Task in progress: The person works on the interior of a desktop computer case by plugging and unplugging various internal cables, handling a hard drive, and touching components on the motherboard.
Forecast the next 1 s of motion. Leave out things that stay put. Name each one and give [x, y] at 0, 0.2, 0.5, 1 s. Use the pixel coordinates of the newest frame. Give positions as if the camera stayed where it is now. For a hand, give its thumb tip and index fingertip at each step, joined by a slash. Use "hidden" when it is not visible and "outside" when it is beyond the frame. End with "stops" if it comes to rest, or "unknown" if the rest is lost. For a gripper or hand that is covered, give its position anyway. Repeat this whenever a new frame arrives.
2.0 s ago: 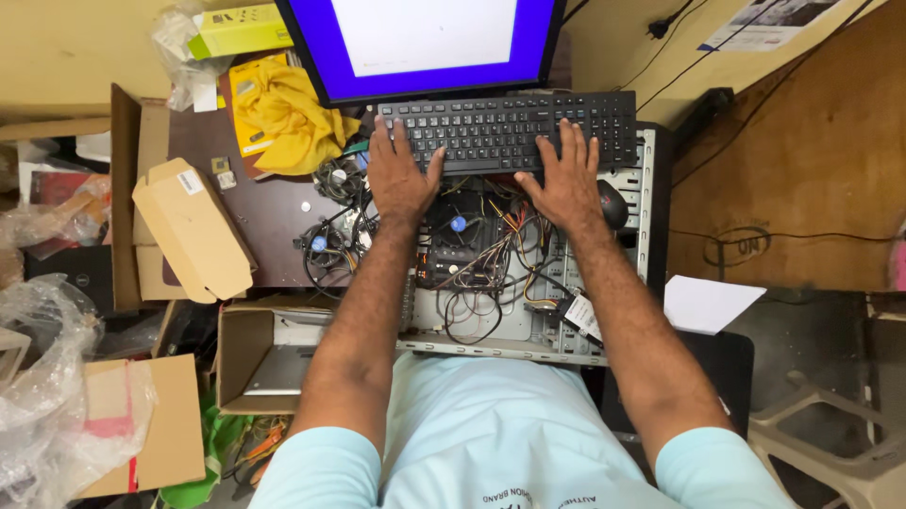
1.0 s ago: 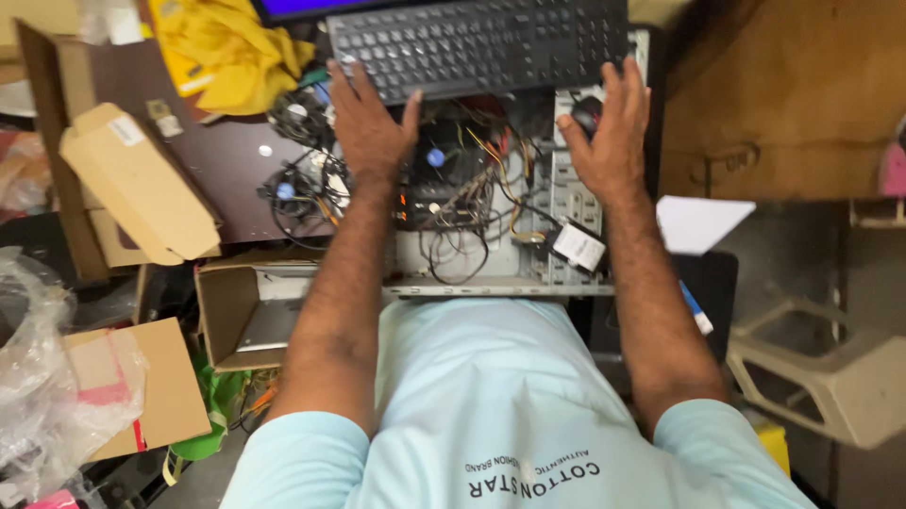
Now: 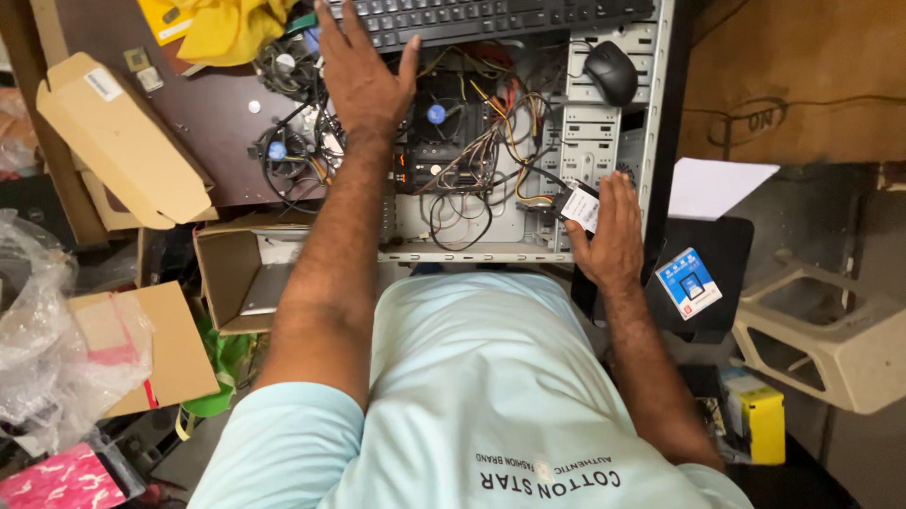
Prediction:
right hand: [567, 219]/[605, 178] [567, 221]/[603, 180] [575, 218]/[612, 176] [519, 34]/outside

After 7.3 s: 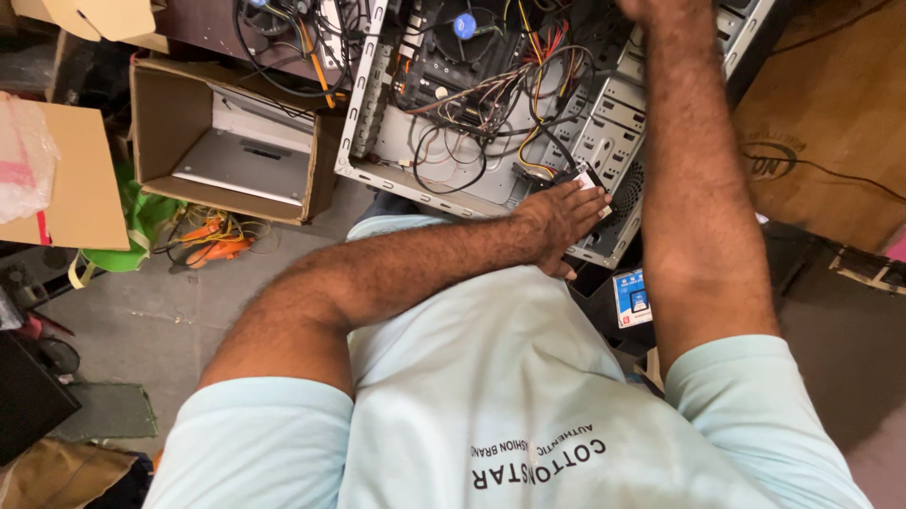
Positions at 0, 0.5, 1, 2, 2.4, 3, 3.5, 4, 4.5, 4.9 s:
left hand: [568, 276]/[601, 210] [576, 187]/[576, 159] outside outside outside outside outside outside outside outside

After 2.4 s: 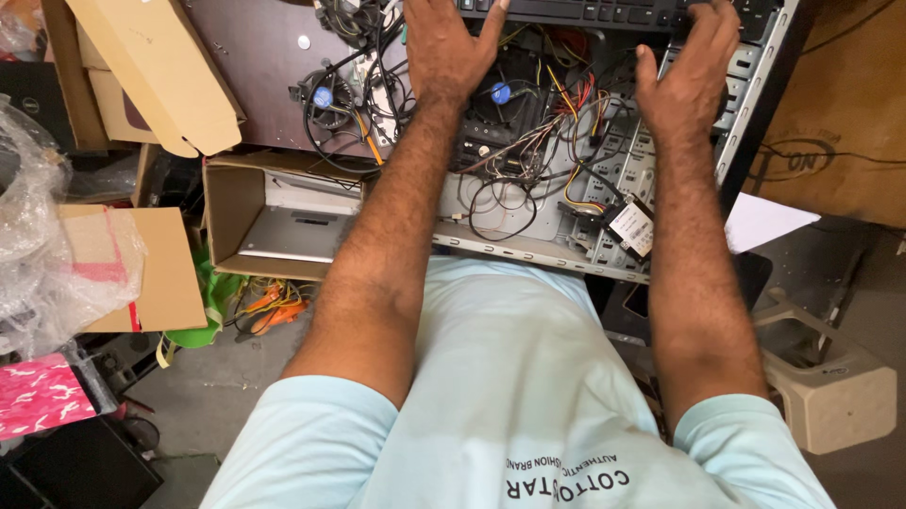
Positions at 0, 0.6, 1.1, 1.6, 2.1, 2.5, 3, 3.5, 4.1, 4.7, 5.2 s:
left hand: [502, 6]/outside outside outside outside outside stops
right hand: [645, 53]/[690, 12] [603, 40]/outside [650, 45]/[680, 12] [658, 46]/[683, 10] [654, 24]/outside [651, 28]/outside [655, 27]/outside [654, 31]/outside [650, 37]/outside [643, 46]/outside [641, 48]/[683, 5]

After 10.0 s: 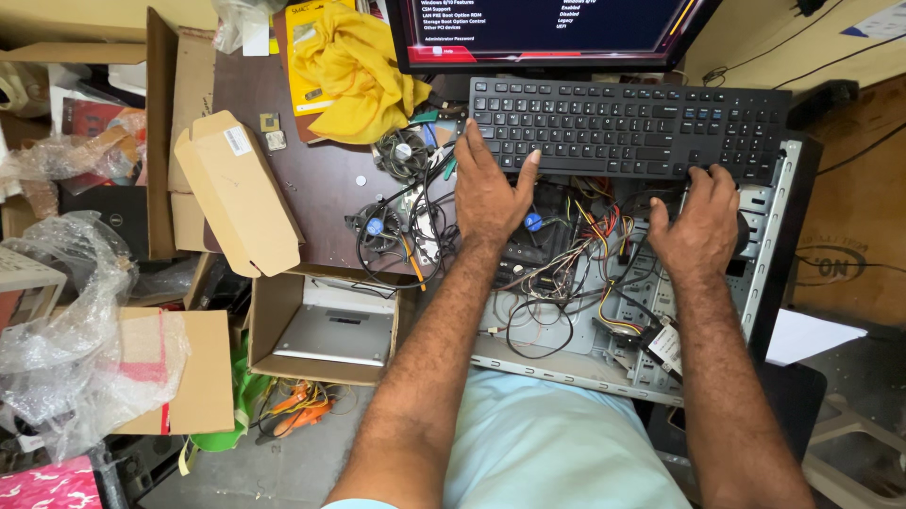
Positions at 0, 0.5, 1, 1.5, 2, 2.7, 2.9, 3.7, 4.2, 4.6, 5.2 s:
right hand: [655, 206]/[696, 170] [656, 206]/[701, 169] [659, 207]/[707, 163] [661, 207]/[714, 161] [665, 204]/[712, 159] [663, 205]/[685, 162] [664, 207]/[691, 160] [662, 207]/[690, 163] [661, 209]/[699, 161] stops

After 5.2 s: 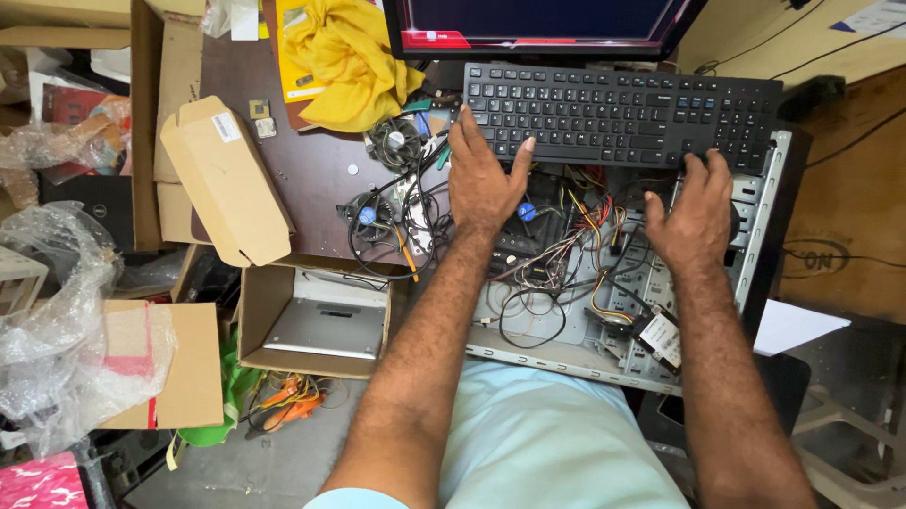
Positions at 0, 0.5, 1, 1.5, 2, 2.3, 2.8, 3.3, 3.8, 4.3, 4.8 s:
right hand: [649, 198]/[692, 156] [647, 200]/[691, 156] [652, 197]/[689, 160] [648, 198]/[689, 150] [650, 196]/[691, 148] [650, 195]/[697, 157] [669, 188]/[722, 153] [709, 177]/[788, 146] [704, 179]/[784, 150] [709, 185]/[777, 156] [712, 185]/[777, 154]

